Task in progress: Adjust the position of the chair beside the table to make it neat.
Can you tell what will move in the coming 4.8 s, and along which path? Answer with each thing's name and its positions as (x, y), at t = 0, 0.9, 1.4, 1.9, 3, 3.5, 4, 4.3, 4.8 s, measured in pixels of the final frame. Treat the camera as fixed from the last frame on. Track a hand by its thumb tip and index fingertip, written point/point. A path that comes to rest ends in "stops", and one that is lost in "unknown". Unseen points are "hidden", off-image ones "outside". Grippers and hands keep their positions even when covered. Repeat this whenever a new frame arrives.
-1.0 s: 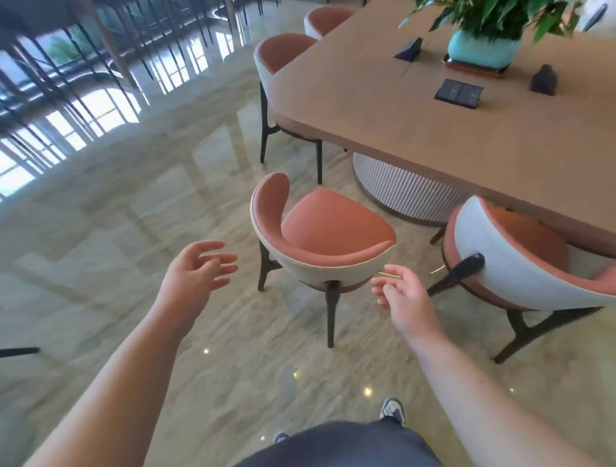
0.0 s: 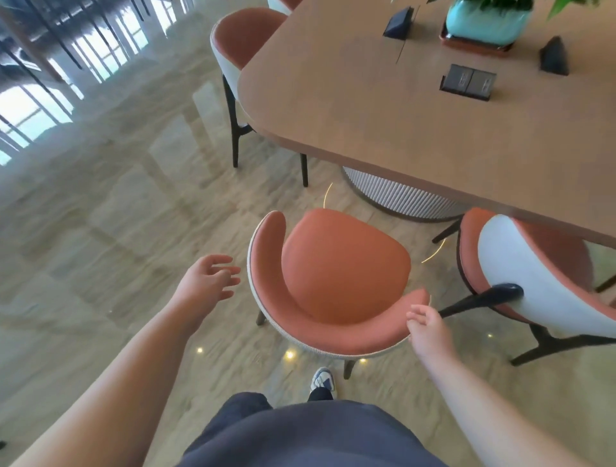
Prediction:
coral chair with curved white back: (337, 289) (320, 297) (321, 302) (328, 295) (345, 252) (346, 251) (350, 236) (356, 231) (356, 231)
left hand: (222, 275)/(230, 262) (275, 232)/(268, 234) (277, 236)/(267, 234) (280, 221)/(276, 219) (302, 174)/(295, 175) (307, 170)/(299, 172) (301, 156)/(299, 153) (280, 128)/(288, 126) (285, 102)/(296, 97)
right hand: (414, 325)/(409, 310) (396, 299)/(420, 320) (397, 306)/(410, 320) (416, 296)/(427, 305) (427, 218)/(436, 225) (429, 209)/(436, 216) (436, 198)/(442, 193) (409, 158)/(402, 145) (403, 134)/(395, 119)

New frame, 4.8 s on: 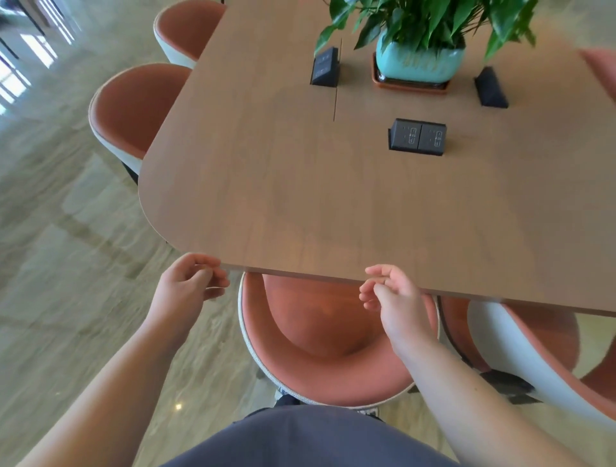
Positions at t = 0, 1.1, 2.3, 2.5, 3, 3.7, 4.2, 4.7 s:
coral chair with curved white back: (539, 351) (539, 351) (539, 351) (539, 351) (553, 382) (552, 384) (539, 393) (515, 387)
left hand: (203, 276)/(218, 266) (535, 275)/(557, 277) (524, 322)/(513, 312) (529, 327)/(493, 310) (519, 321)/(498, 324) (505, 324)/(493, 320) (485, 336)/(479, 335) (457, 325)/(451, 325)
right hand: (381, 291)/(367, 275) outside outside outside outside outside outside outside

